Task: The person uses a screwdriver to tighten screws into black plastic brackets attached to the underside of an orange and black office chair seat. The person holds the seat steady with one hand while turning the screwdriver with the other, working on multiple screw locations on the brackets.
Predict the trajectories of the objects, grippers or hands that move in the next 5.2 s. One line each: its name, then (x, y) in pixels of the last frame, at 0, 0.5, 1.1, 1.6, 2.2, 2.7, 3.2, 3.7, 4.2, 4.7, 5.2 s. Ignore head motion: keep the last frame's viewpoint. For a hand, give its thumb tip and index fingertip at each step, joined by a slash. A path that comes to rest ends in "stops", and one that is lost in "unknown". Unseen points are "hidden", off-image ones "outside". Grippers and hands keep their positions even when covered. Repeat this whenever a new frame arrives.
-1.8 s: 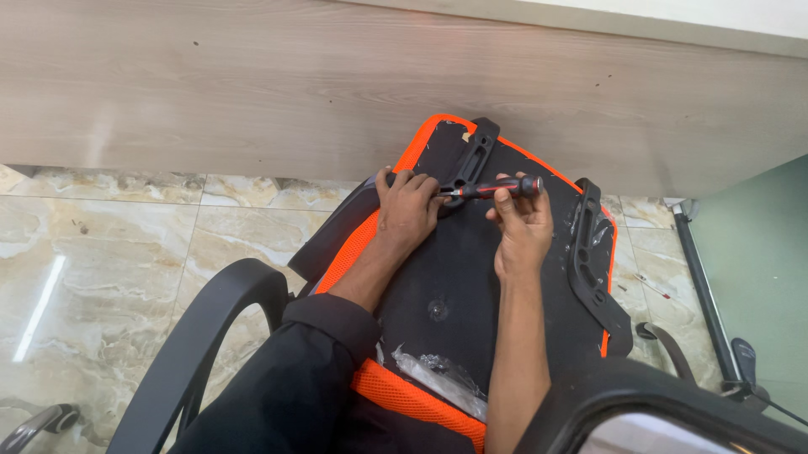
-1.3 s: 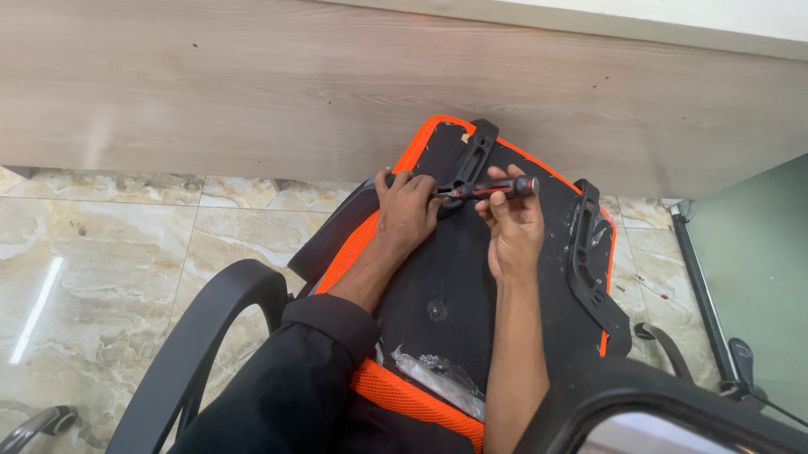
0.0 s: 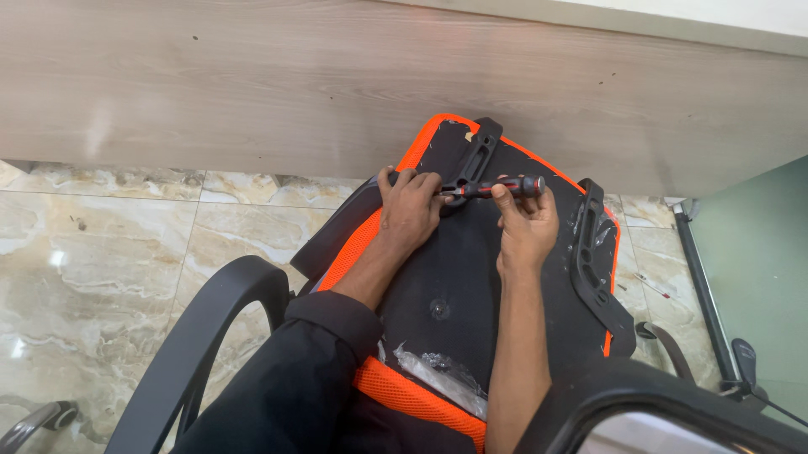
red and black screwdriver: (499, 188) (498, 189) (490, 177) (484, 168) (488, 171) (489, 180) (492, 179) (489, 174) (491, 180) stops
right hand: (495, 182)/(516, 176) (499, 183)/(523, 174) (486, 174)/(500, 161) (471, 171)/(490, 158) (462, 177)/(475, 160) (463, 188)/(476, 168) (467, 185)/(488, 163) (468, 188)/(483, 163) (463, 185)/(480, 164) (485, 186)/(502, 168) (482, 184)/(506, 164)

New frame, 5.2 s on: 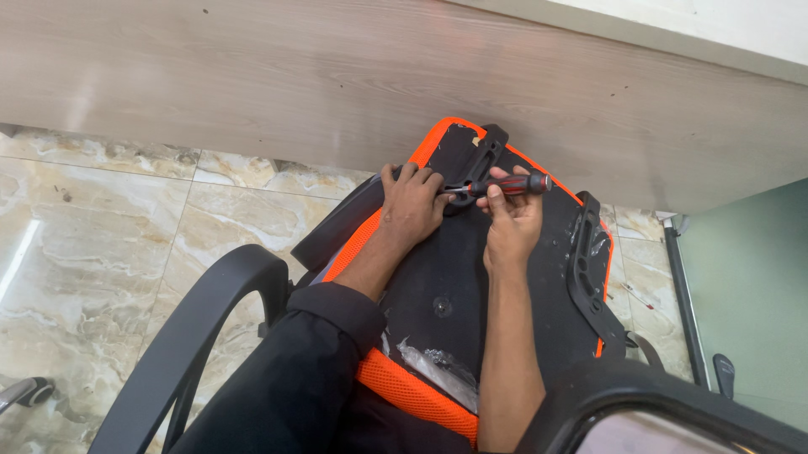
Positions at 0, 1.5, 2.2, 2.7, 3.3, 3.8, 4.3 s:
left hand: (452, 195)/(438, 190) (440, 201)/(454, 188) (440, 206)/(458, 186) (442, 200)/(458, 187) (450, 200)/(459, 187) stops
right hand: (492, 186)/(517, 168) (505, 181)/(534, 169) (512, 193)/(548, 169) (509, 192)/(545, 175) (513, 193)/(551, 172) (511, 193)/(552, 172) (521, 196)/(545, 180)

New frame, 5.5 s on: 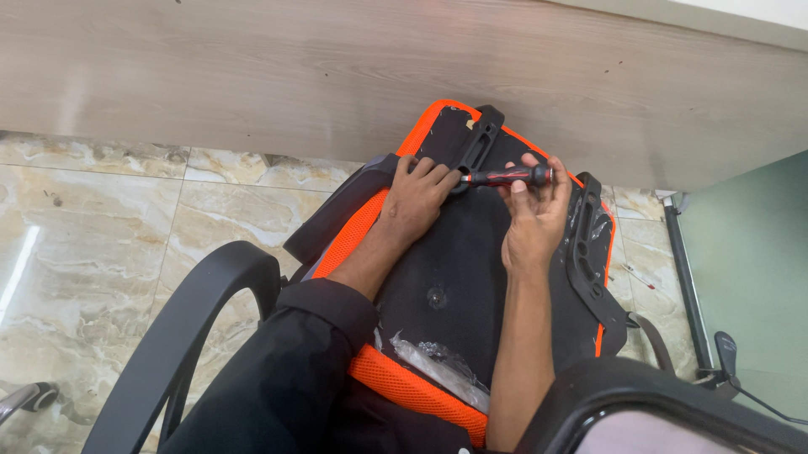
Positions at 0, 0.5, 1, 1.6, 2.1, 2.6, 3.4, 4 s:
red and black screwdriver: (508, 177) (505, 176) (498, 173) (486, 152) (489, 155) (496, 170) stops
left hand: (444, 187)/(456, 175) (451, 184)/(446, 180) (446, 183)/(445, 176) (439, 176)/(432, 172) stops
right hand: (516, 184)/(550, 161) (514, 178)/(548, 161) (490, 166)/(503, 157) (459, 163)/(480, 140) (454, 171)/(473, 145) (465, 175)/(481, 154) (464, 176)/(483, 169) (474, 168)/(500, 159)

